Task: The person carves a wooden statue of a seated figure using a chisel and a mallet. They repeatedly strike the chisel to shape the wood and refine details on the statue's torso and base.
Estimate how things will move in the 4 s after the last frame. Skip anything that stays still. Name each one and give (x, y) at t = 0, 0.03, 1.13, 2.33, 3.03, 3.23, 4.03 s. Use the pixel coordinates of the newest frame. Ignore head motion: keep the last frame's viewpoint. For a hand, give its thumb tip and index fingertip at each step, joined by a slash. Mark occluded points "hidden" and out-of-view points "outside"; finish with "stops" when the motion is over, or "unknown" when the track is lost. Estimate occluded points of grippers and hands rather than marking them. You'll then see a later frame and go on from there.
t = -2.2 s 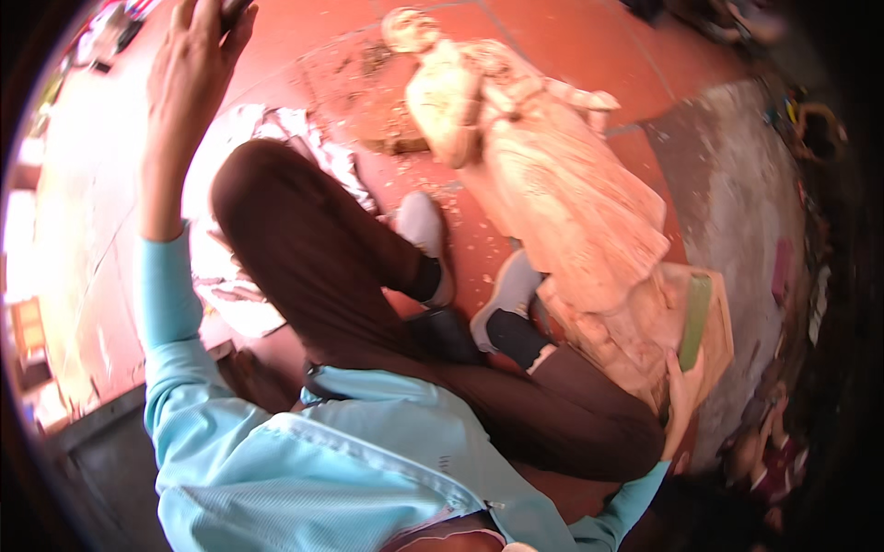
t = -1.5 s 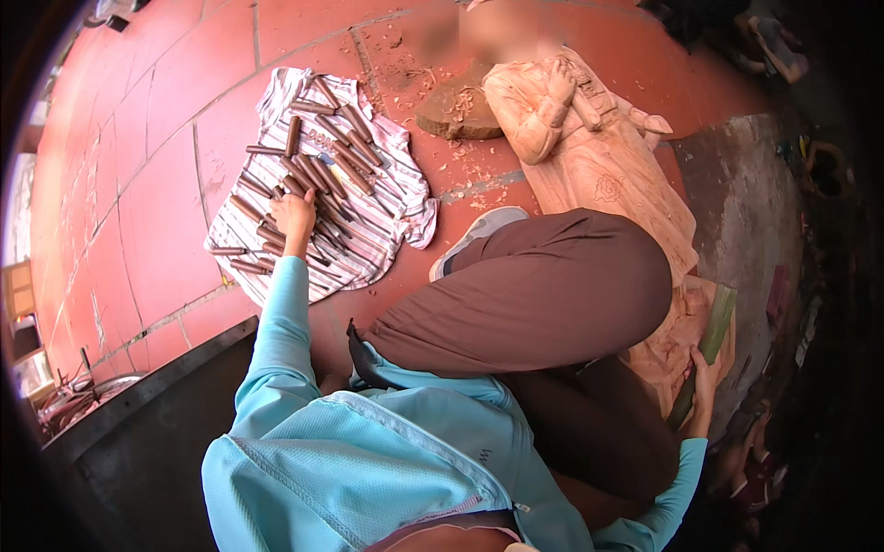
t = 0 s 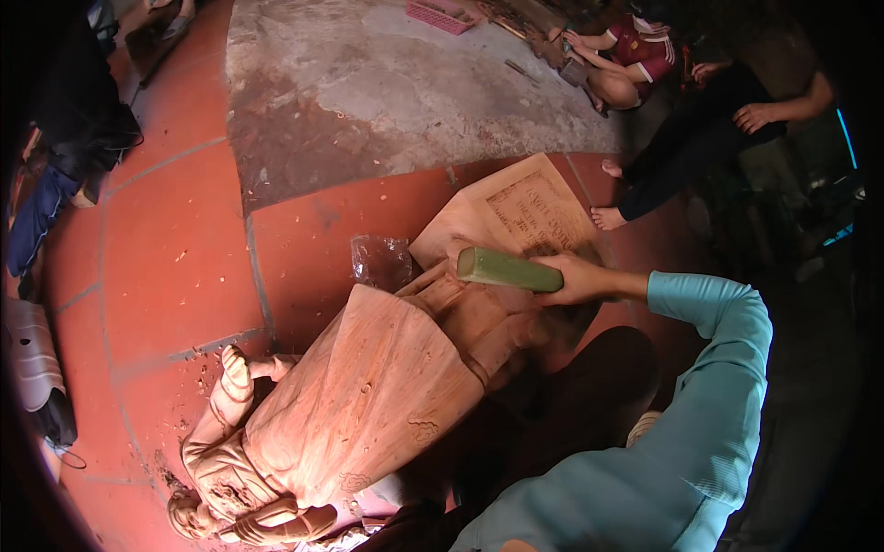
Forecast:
green wooden mallet: (522, 273) (521, 271) (495, 251) (517, 410) (544, 402) (556, 392) (557, 381)
wide flat chisel with wooden handle: hidden hidden hidden (443, 465) (441, 424) (434, 425) (430, 424)
left hand: (324, 398)/(311, 394) (322, 397)/(309, 393) (333, 526)/(315, 517) (495, 455)/(476, 432) (515, 422)/(485, 400) (508, 418)/(474, 396) (495, 414)/(462, 397)
right hand: (535, 302)/(522, 276) (534, 303)/(522, 277) (516, 283)/(504, 260) (500, 450)/(501, 424) (520, 432)/(520, 392) (532, 419)/(529, 379) (524, 403)/(533, 377)

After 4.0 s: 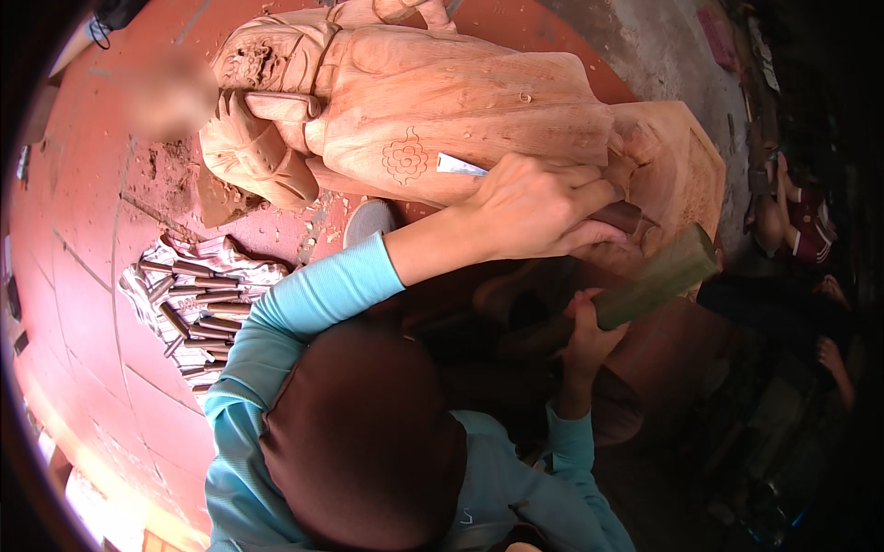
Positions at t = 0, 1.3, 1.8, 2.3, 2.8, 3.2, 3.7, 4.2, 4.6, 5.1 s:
green wooden mallet: (624, 301) (661, 266) (692, 246) (683, 210) (669, 257) (625, 287) (593, 314) (583, 322) (583, 319) (576, 322)
wide flat chisel with wooden handle: (541, 193) (539, 160) (538, 139) (532, 127) (538, 187) (525, 217) (521, 220) (516, 223) (513, 239) (504, 242)
left hand: (613, 241)/(600, 196) (621, 195)/(614, 148) (625, 160)/(617, 115) (618, 134)/(606, 93) (612, 224)/(624, 178) (588, 266)/(600, 223) (580, 270)/(591, 229) (567, 279)/(579, 239) (564, 300)/(577, 262) (536, 284)/(556, 267)
right hand: (582, 292)/(608, 279) (610, 274)/(646, 254) (641, 252)/(666, 228) (642, 243)/(670, 196) (620, 272)/(643, 255) (584, 290)/(611, 277) (544, 304)/(570, 298) (527, 309)/(553, 299) (531, 310)/(558, 303) (521, 306)/(533, 304)

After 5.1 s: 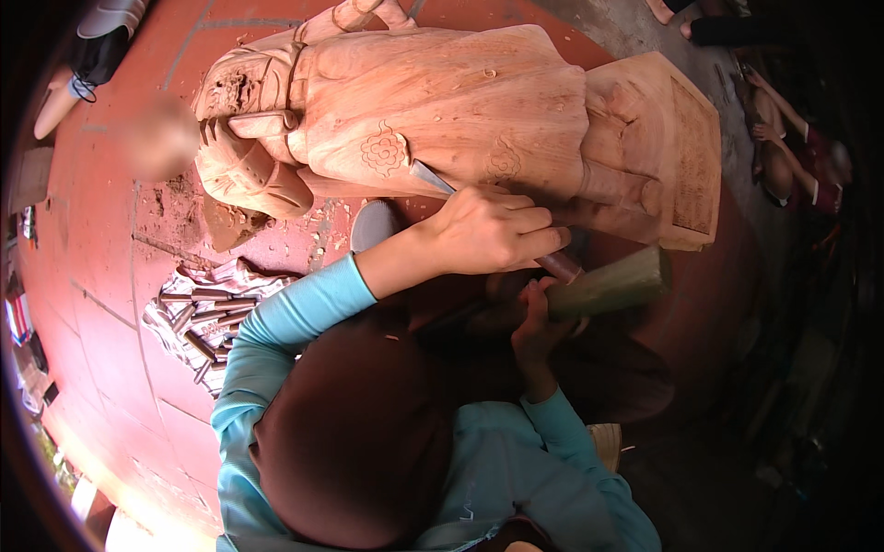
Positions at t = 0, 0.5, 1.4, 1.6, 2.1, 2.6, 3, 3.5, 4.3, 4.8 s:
green wooden mallet: (587, 294) (567, 291) (542, 304) (528, 289) (533, 295) (537, 301) (520, 283) (536, 280) (550, 282) (555, 285)
wide flat chisel with wooden handle: (495, 221) (479, 219) (468, 227) (465, 229) (461, 227) (442, 253) (336, 188) (343, 185) (315, 145) (320, 193)
left hand: (534, 258)/(550, 237) (520, 255)/(522, 240) (516, 252)/(496, 247) (510, 253)/(493, 249) (506, 252)/(491, 249) (488, 274)/(499, 265) (392, 178)/(388, 133) (365, 173)/(391, 141) (349, 165)/(377, 150) (338, 175)/(398, 122)
right hand: (529, 285)/(541, 282) (509, 288)/(537, 277) (483, 293)/(512, 282) (479, 288)/(506, 277) (476, 290)/(511, 276) (477, 299)/(506, 285) (476, 298)/(502, 289) (492, 290)/(518, 277) (503, 292)/(529, 281) (508, 292)/(534, 287)

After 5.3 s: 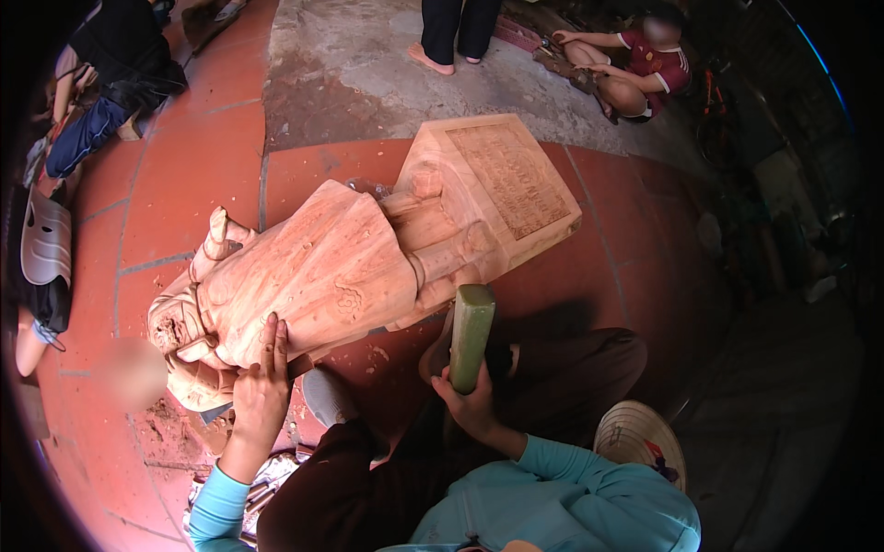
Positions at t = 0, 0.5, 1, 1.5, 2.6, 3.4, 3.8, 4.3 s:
green wooden mallet: (468, 351) (481, 344) (478, 343) (481, 304) (609, 432) (733, 473) (710, 449) (569, 302)
wide flat chisel with wooden handle: (257, 389) (257, 397) (320, 380) (354, 294) (224, 384) (274, 422) (273, 432) (277, 424)
left hand: (270, 364)/(277, 320) (266, 368)/(283, 324) (382, 363)/(340, 356) (413, 297)/(387, 275) (254, 373)/(234, 361) (339, 417)/(317, 388) (344, 431)/(323, 407) (342, 435)/(324, 400)
right hand: (434, 377)/(451, 361) (443, 377)/(460, 345) (446, 367)/(459, 331) (453, 330)/(464, 300) outside outside unknown

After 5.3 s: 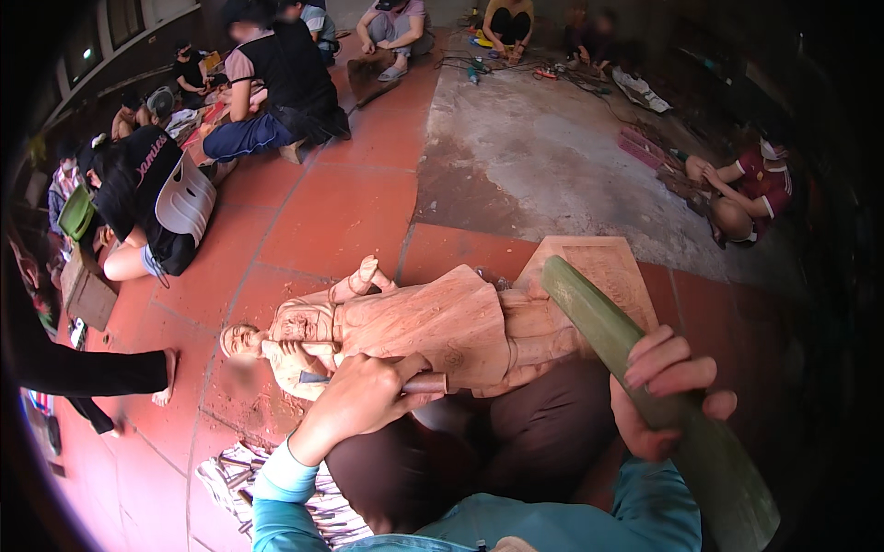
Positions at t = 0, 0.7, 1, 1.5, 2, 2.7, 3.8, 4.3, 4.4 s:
green wooden mallet: (660, 386) (518, 291) (521, 289) (523, 288) (500, 246) (443, 224) (467, 243) (450, 236) (422, 240)
wide flat chisel with wooden handle: (373, 382) (309, 328) (340, 320) (351, 318) (381, 309) (376, 320) (363, 313) (366, 303) (360, 305)
left hand: (435, 396)/(419, 374) (264, 282)/(274, 280) (295, 279)/(311, 280) (309, 274)/(320, 276) (380, 245)/(386, 248) (361, 253)/(368, 255) (338, 261)/(344, 262) (357, 260)/(360, 261) (352, 261)/(358, 263)
right hand: (641, 453)/(718, 399) (529, 306)/(527, 283) (531, 310)/(528, 285) (531, 308)/(529, 284) (500, 277)/(494, 233) (441, 231)/(407, 195) (482, 269)/(457, 223) (455, 255)/(428, 215) (419, 255)/(389, 210)

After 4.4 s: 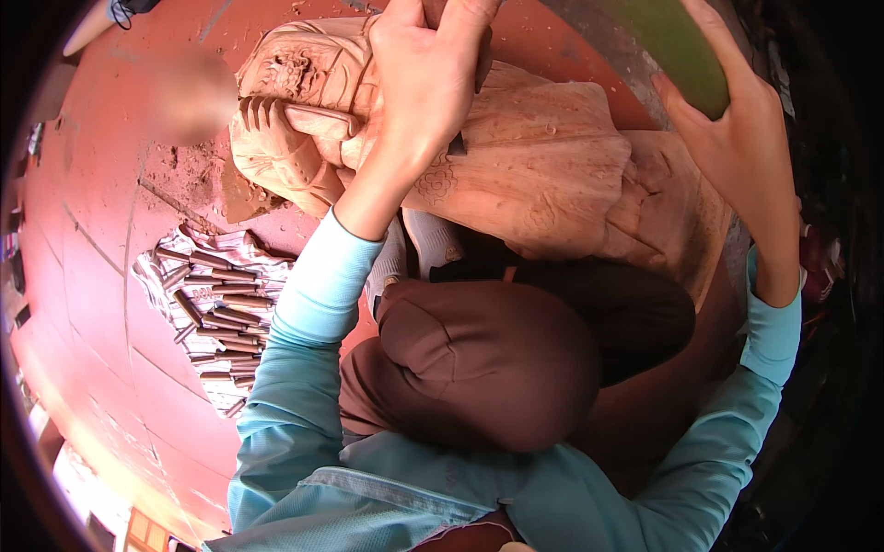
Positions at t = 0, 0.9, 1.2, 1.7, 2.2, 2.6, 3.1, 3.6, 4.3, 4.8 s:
green wooden mallet: (684, 58) (698, 64) (698, 80) (705, 76) (675, 34) (711, 60) (687, 66) (678, 77) (704, 144) (703, 241)
wide flat chisel with wooden handle: (447, 66) (465, 75) (433, 74) (429, 82) (439, 71) (487, 78) (487, 89) (495, 97) (465, 98) (445, 247)
left hand: outside outside/(525, 10) outside outside outside outside/(516, 2) (534, 6)/(528, 16) (553, 27)/(549, 36) (551, 25)/(548, 43) (461, 238)/(460, 210)
right hand: (653, 70)/outside (668, 66)/outside (664, 90)/outside (671, 89)/outside (659, 19)/outside (681, 38)/outside (676, 62)/outside (670, 91)/(642, 13) (678, 170)/(691, 95) (686, 281)/(718, 224)

